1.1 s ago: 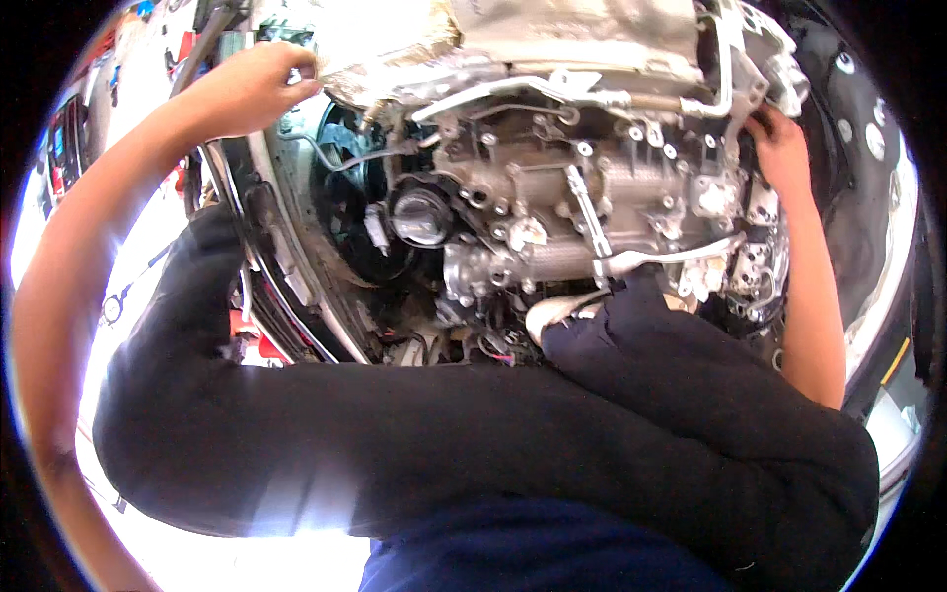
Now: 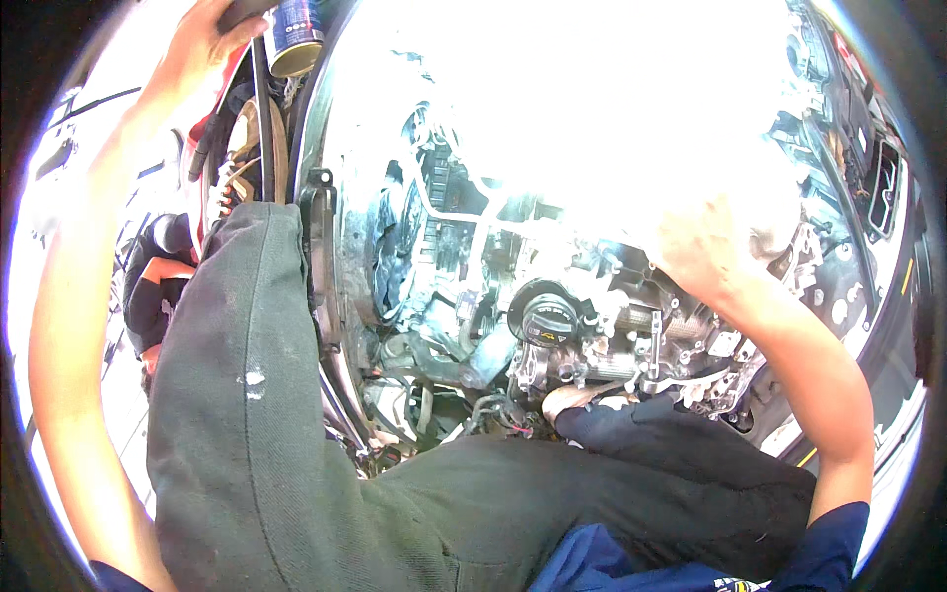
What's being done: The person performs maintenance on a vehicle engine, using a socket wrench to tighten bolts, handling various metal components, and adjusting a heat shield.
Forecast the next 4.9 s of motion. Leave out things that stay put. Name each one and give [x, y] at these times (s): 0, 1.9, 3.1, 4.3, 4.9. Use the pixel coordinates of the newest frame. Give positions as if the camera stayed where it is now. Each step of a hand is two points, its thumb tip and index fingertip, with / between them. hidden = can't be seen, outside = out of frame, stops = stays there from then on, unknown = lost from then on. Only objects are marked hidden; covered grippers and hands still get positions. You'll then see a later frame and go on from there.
work light with metal shade and dark arm: [249, 12] hidden outside [550, 21] outside
right hand: [647, 226]/[646, 202] [617, 214]/[599, 191] [658, 202]/[635, 181] [729, 321]/[717, 312] [698, 301]/[699, 293]

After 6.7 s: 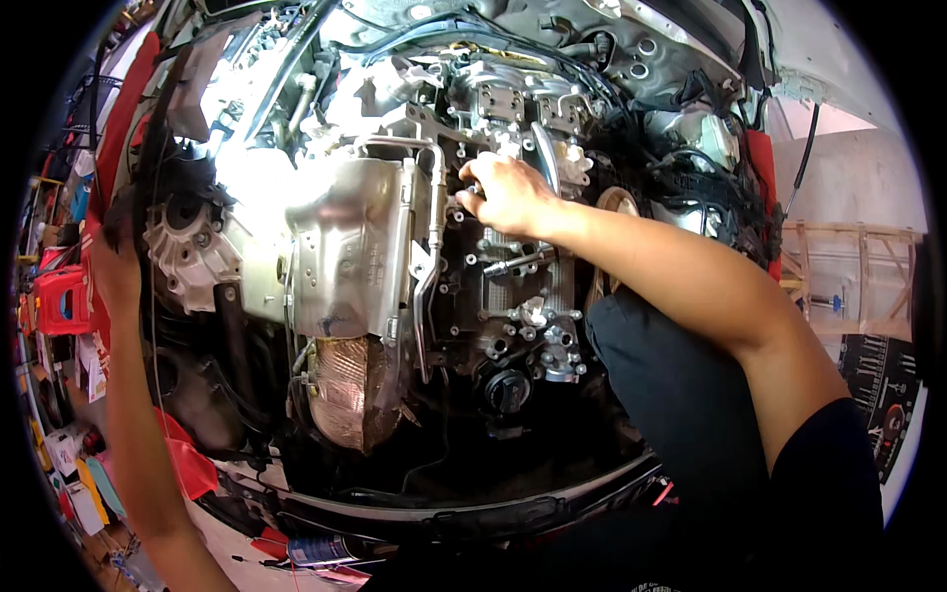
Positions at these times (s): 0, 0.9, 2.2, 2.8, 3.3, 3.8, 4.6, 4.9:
left hand: [124, 217]/[117, 218] [333, 168]/[340, 152] [332, 190]/[333, 199] [336, 184]/[337, 193] [340, 190]/[330, 200] [330, 190]/[318, 203] [286, 217]/[270, 207] [284, 215]/[278, 210]
right hand: [462, 197]/[466, 177] [452, 194]/[462, 196] [463, 254]/[462, 256] [471, 222]/[474, 232] [464, 141]/[434, 144] [438, 143]/[433, 139] [430, 129]/[426, 131] [420, 139]/[417, 147]

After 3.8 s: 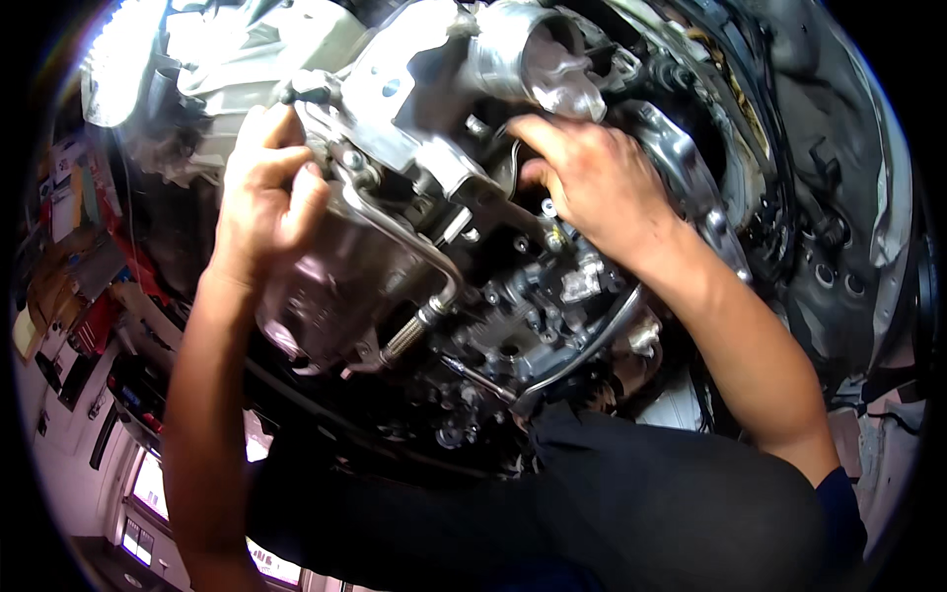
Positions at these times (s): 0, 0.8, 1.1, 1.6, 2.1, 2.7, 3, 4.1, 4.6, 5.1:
left hand: [318, 175]/[303, 175] [283, 136]/[272, 108] [269, 150]/[269, 132] [272, 152]/[269, 134] [307, 154]/[295, 140] [300, 151]/[293, 132] [298, 167]/[296, 143] [320, 387]/[346, 384] [320, 347]/[301, 330] [337, 346]/[333, 338]
right hand: [534, 158]/[533, 145] [529, 146]/[528, 135] [511, 138]/[505, 136] [513, 137]/[504, 136] [534, 138]/[522, 122] [535, 143]/[527, 118] [537, 134]/[517, 124] [561, 371]/[551, 366] [318, 326]/[306, 334] [355, 350]/[350, 338]

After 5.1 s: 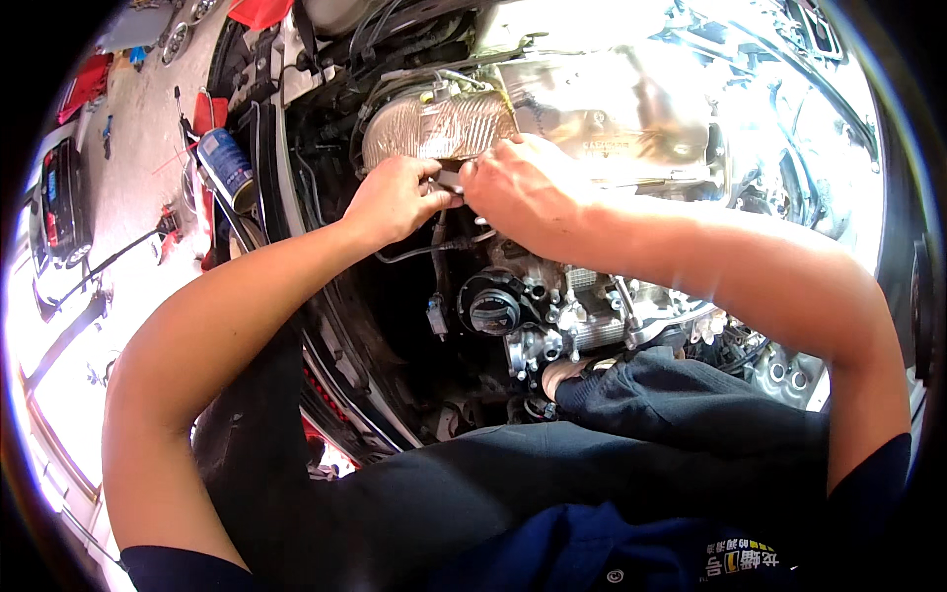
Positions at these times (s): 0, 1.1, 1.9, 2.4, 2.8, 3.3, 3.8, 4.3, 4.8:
chrome ratchet socket wrench: [661, 327] [661, 327] [661, 327] [661, 327] [661, 327] [637, 331] [778, 144] [728, 104] [756, 158]
left hand: [453, 200]/[439, 193] [445, 183]/[445, 169] [561, 241]/[543, 201] [555, 201]/[553, 200] [578, 189]/[558, 173] [563, 109]/[585, 113] [536, 40]/[550, 62] [670, 105]/[652, 91] [719, 126]/[709, 95]
right hand: [496, 211]/[494, 197] [498, 179]/[503, 183] [622, 242]/[647, 212] [614, 228]/[632, 217] [635, 238]/[634, 217] [623, 348]/[624, 300] [772, 150]/[765, 145] [717, 115]/[724, 105] [781, 198]/[788, 190]

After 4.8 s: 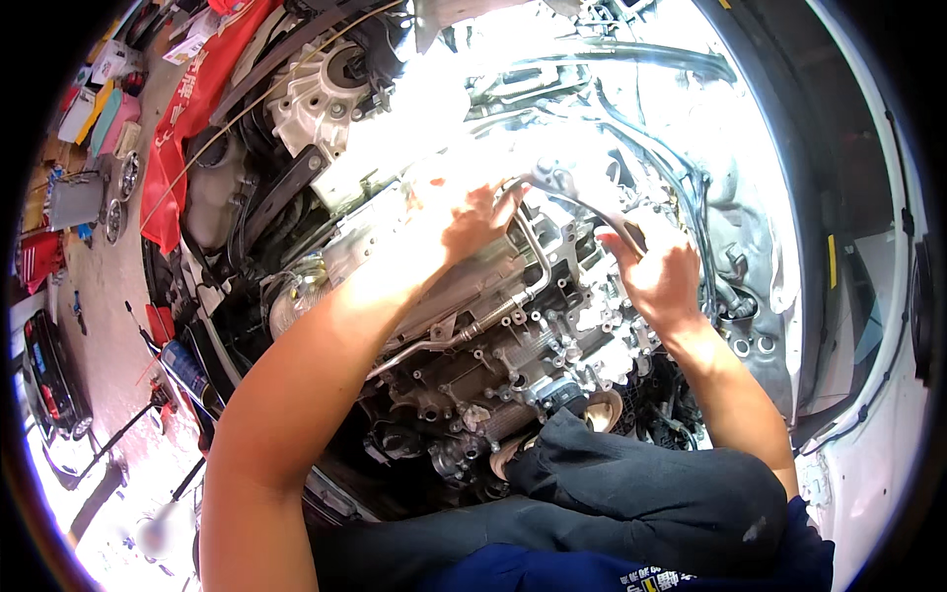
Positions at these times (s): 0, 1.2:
chrome ratchet socket wrench: [570, 201] [534, 153]
left hand: [522, 194]/[508, 163] [503, 199]/[495, 180]
right hand: [602, 232]/[617, 211] [541, 169]/[531, 141]

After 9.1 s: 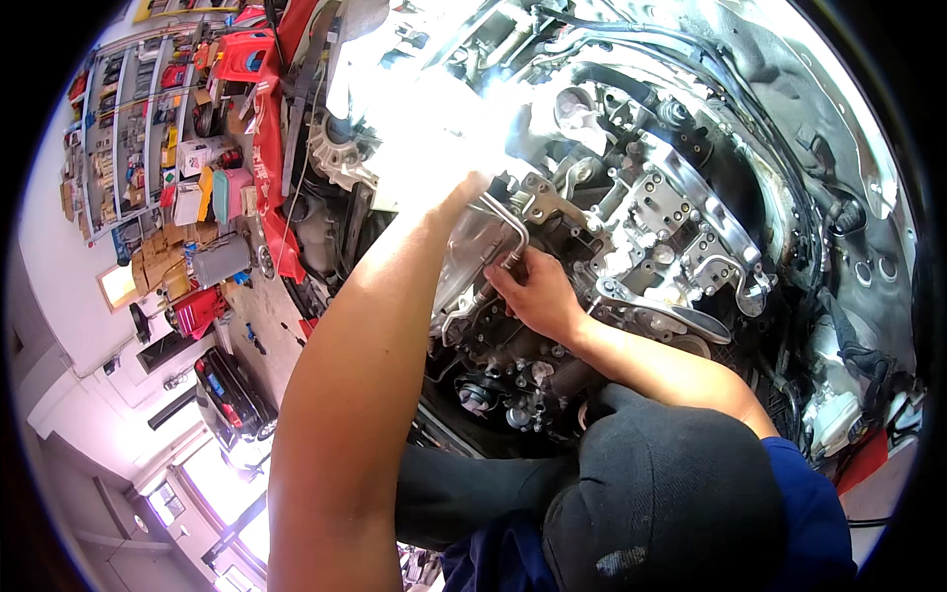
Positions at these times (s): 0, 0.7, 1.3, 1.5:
left hand: [480, 159]/[471, 146] [483, 165]/[479, 161] [482, 178]/[468, 166] [479, 177]/[464, 169]
right hand: [490, 271]/[497, 268] [494, 257]/[514, 287] [492, 256]/[506, 294] [489, 258]/[504, 294]

